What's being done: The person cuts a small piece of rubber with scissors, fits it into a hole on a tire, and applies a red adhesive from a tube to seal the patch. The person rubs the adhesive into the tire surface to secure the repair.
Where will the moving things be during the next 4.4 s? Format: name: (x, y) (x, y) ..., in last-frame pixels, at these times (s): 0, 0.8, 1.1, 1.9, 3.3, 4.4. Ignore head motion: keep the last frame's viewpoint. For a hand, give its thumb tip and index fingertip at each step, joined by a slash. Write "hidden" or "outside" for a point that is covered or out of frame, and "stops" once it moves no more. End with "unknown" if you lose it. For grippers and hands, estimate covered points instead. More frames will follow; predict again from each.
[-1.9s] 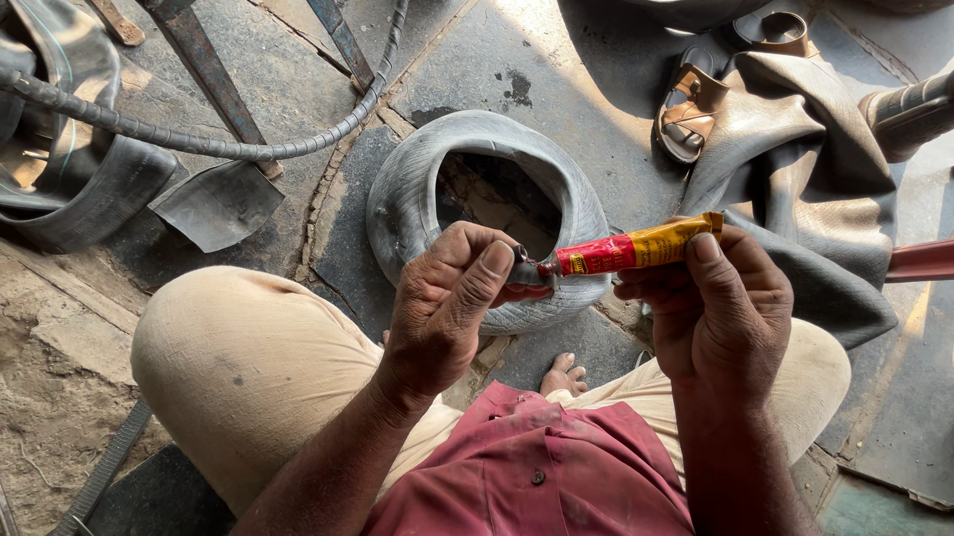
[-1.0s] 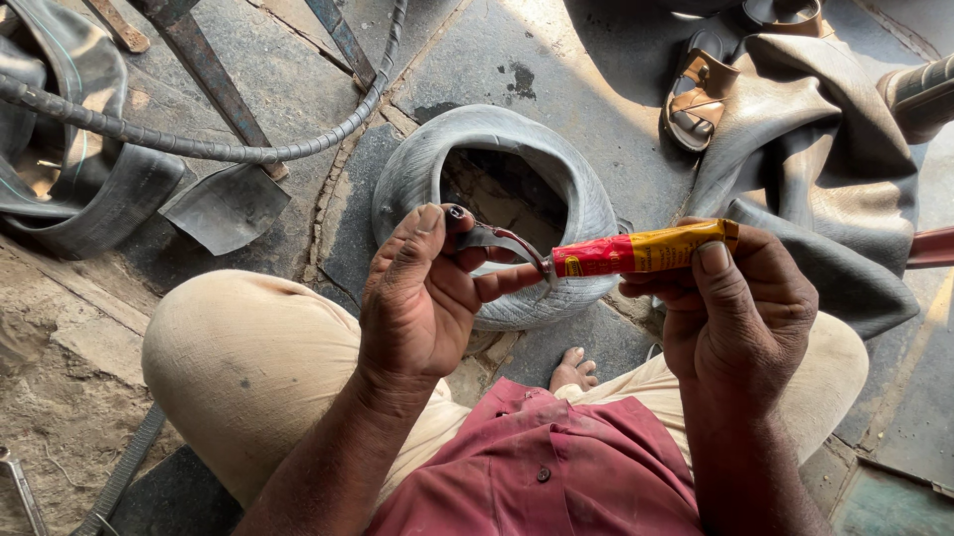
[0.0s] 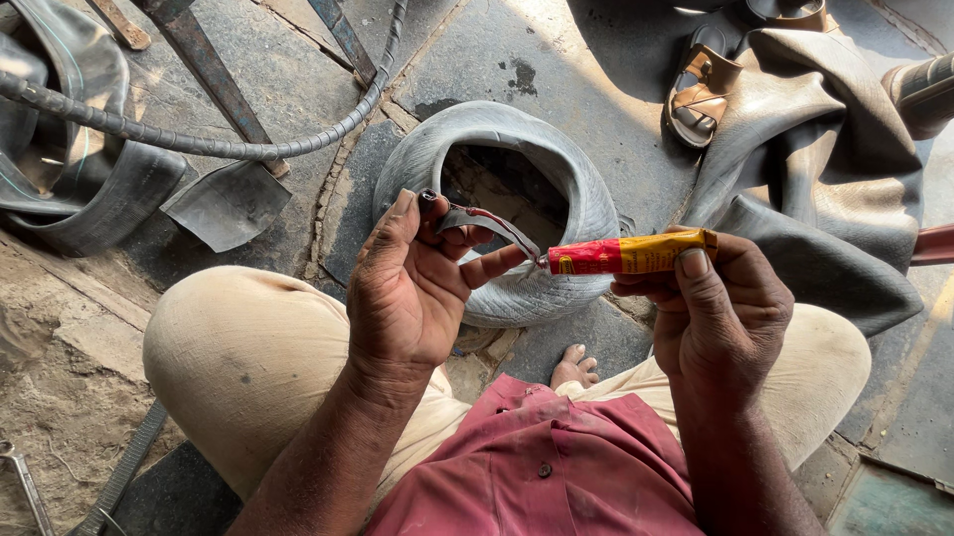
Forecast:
red and yellow adhesive tube: (626, 255) (644, 241) (625, 248) (618, 248) (608, 244) (461, 285)
small black tube cap: (428, 198) (516, 254) (536, 262) (535, 263) (536, 268) hidden
narrow dark rubber strip: (486, 220) (518, 281) (531, 288) (532, 291) (502, 285) (521, 283)
left hand: (398, 203)/(436, 208) (504, 256)/(515, 265) (520, 264)/(522, 274) (520, 259)/(527, 277) (545, 282)/(527, 270) (519, 276)/(499, 226)
right hand: (700, 257)/(683, 239) (718, 240)/(691, 228) (698, 245)/(675, 230) (691, 246)/(665, 232) (673, 233)/(644, 222) (555, 273)/(530, 243)

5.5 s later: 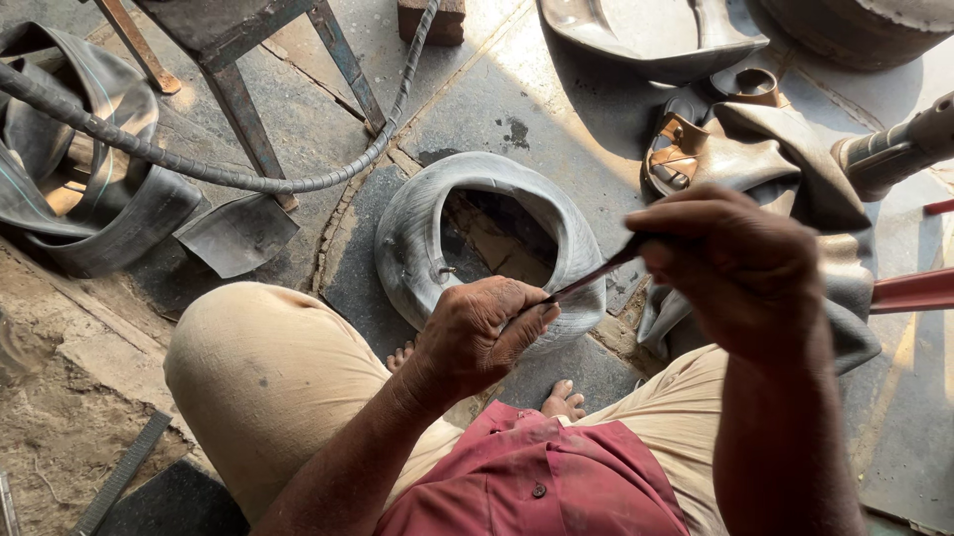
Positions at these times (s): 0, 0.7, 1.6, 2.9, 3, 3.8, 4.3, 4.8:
narrow dark rubber strip: (590, 275) hidden (710, 241) (616, 279) (625, 275) (576, 291) (558, 301) (593, 283)
left hand: (550, 316)/(547, 304) (580, 355)/(608, 348) (530, 349)/(512, 363) (577, 323)/(565, 320) (572, 323)/(561, 320) (581, 322)/(564, 276) (576, 310)/(553, 321) (572, 326)/(575, 344)
right hand: (645, 253)/(639, 226) (616, 371)/(592, 357) (736, 245)/(738, 234) (672, 256)/(671, 238) (695, 242)/(697, 229) (592, 293)/(591, 285) (594, 299)/(571, 290) (641, 265)/(630, 264)

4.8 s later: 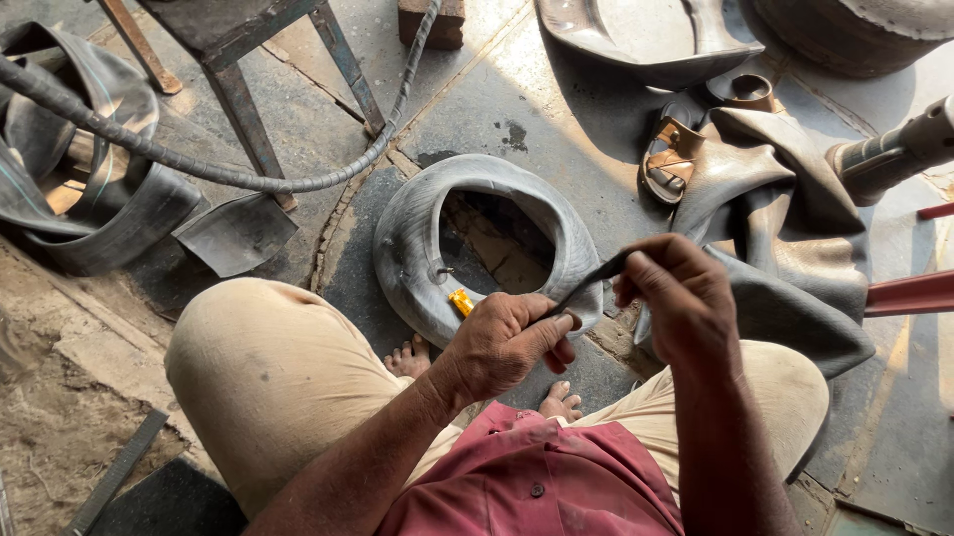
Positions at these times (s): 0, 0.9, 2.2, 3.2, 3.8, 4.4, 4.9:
narrow dark rubber strip: (589, 280) (616, 283) (731, 221) (595, 348) (583, 335) (590, 306) (606, 285)
left hand: (568, 323)/(571, 341) (571, 326)/(566, 357) (519, 331)/(526, 333) (517, 322)/(541, 326) (542, 353)/(560, 348) (552, 364)/(546, 352) (512, 325)/(508, 330)
right hand: (636, 262)/(626, 261) (665, 238)/(659, 229) (766, 218)/(766, 213) (653, 307)/(631, 296) (633, 290)/(611, 279) (650, 274)/(635, 258) (660, 258)/(650, 259)

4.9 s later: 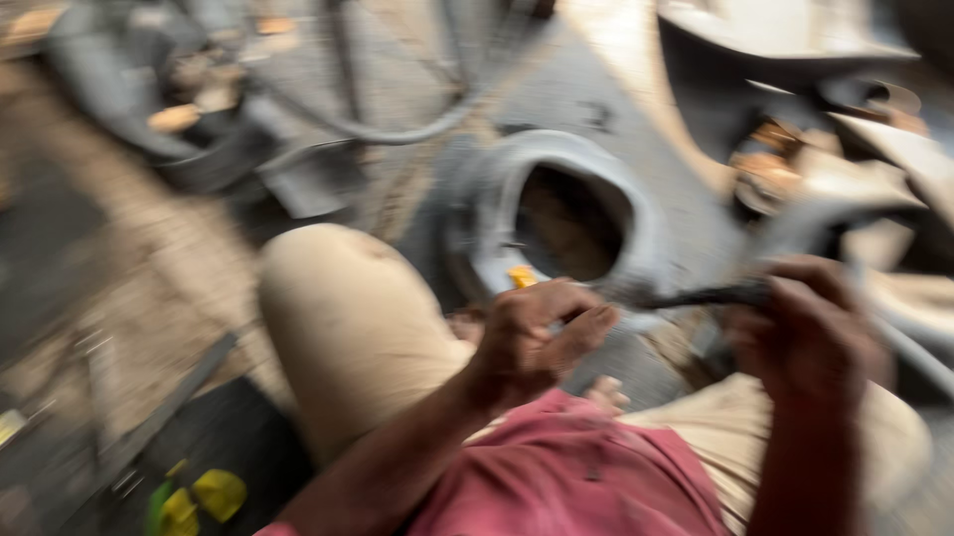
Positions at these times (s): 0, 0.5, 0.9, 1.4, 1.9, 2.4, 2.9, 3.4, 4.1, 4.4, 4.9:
narrow dark rubber strip: (701, 296) hidden hidden hidden (707, 296) (722, 336) (708, 326) (688, 318) (699, 320) (689, 324) (656, 329)
left hand: (612, 313)/(603, 317) (173, 397)/(141, 388) outside (10, 530)/outside unknown
right hand: (770, 280)/(758, 280) (545, 310)/(542, 312) (516, 325)/(513, 325) (572, 315)/(567, 313) (784, 294)/(778, 284) (802, 318)/(782, 301) (785, 312)/(769, 291) (764, 312)/(749, 297) (768, 312)/(756, 286) (748, 314)/(736, 292) (682, 326)/(660, 306)

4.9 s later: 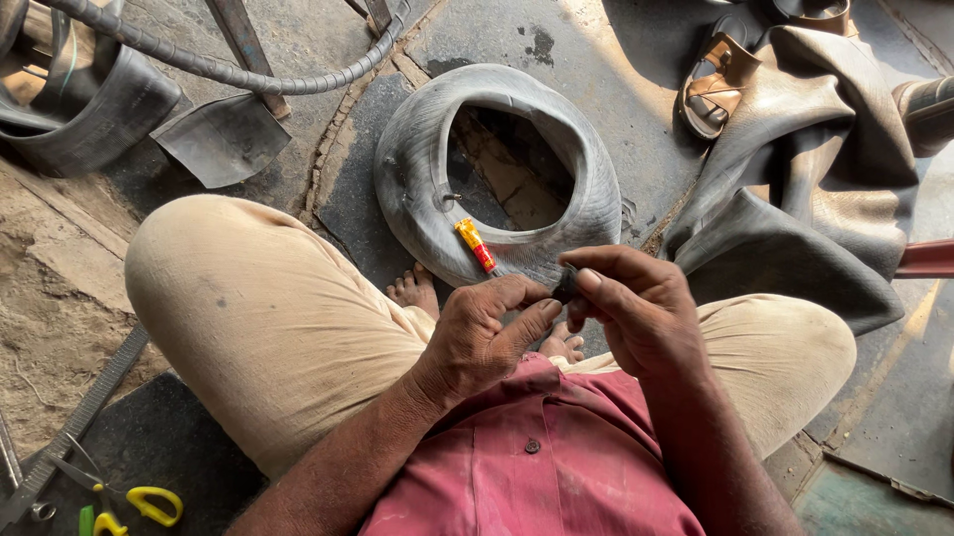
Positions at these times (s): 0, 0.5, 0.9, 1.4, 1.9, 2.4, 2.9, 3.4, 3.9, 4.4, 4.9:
red and yellow adhesive tube: (475, 246) (475, 246) (475, 246) (475, 246) (475, 246) (475, 246) (479, 242) (520, 216) (638, 35) (581, 207) (504, 194)
narrow dark rubber strip: (565, 286) (558, 281) (560, 263) (525, 246) (567, 220) (456, 237) (424, 222) (424, 229) (172, 252) (219, 244) (248, 240)
gray tire inner tube: (498, 177) (498, 177) (498, 177) (498, 177) (498, 177) (498, 177) (498, 177) (526, 190) (546, 165) (424, 323) (324, 281)
left hand: (555, 309)/(560, 300) (555, 305)/(546, 301) (563, 304)/(546, 306) (512, 271)/(519, 255) (532, 294)/(535, 306) (455, 240)/(467, 250) (428, 228)/(439, 235) (422, 234)/(437, 238) (154, 289)/(206, 284) outside/(52, 283) (256, 260)/(274, 249)
right hand: (591, 280)/(569, 260) (581, 269)/(562, 270) (569, 217)/(559, 223) (563, 227)/(550, 230) (592, 162)/(583, 173) (495, 215)/(493, 230) (473, 257)/(490, 245) (512, 232)/(519, 227) (591, 80)/(588, 66) (586, 208)/(554, 181) (512, 180)/(497, 173)

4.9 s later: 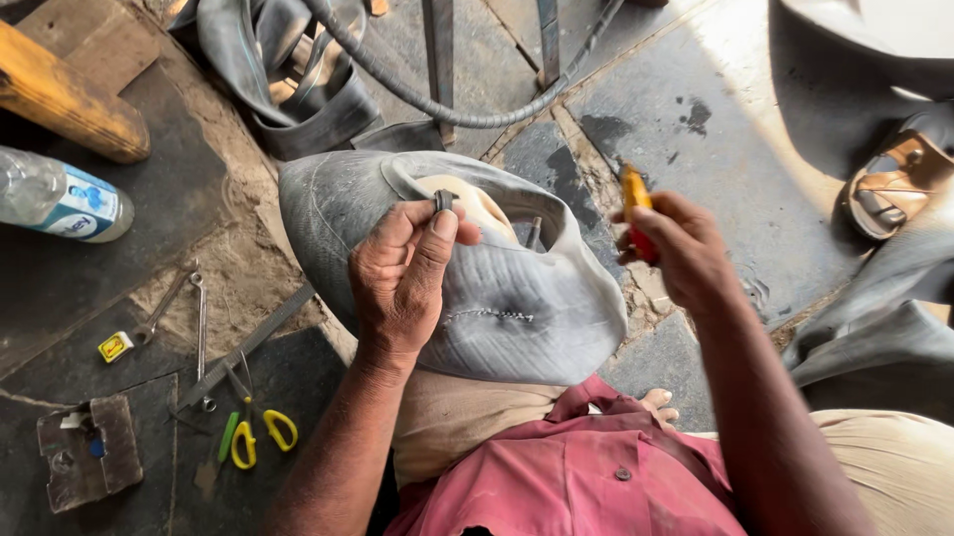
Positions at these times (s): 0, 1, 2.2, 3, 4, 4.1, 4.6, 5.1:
red and yellow adhesive tube: (638, 216) (547, 246) (510, 270) (484, 292) (440, 288) (447, 284) (466, 275) (494, 276)
small black tube cap: hidden (493, 288) (445, 299) (431, 368) (416, 358) (415, 356) (415, 349) (416, 348)
narrow dark rubber strip: (444, 201) (414, 245) (409, 249) (417, 308) (411, 308) (410, 307) stops
left hand: (447, 216)/(457, 213) (453, 288)/(456, 258) (467, 315)/(441, 288) (441, 375)/(445, 367) (416, 365)/(420, 346) (414, 364)/(420, 344) (413, 357)/(415, 343) (410, 352)/(413, 338)
right hand: (640, 214)/(626, 207) (623, 215)/(611, 194) (613, 242)/(583, 223) (598, 258)/(604, 239) (560, 255)/(570, 223) (562, 251)/(571, 219) (575, 249)/(585, 218) (589, 253)/(602, 223)

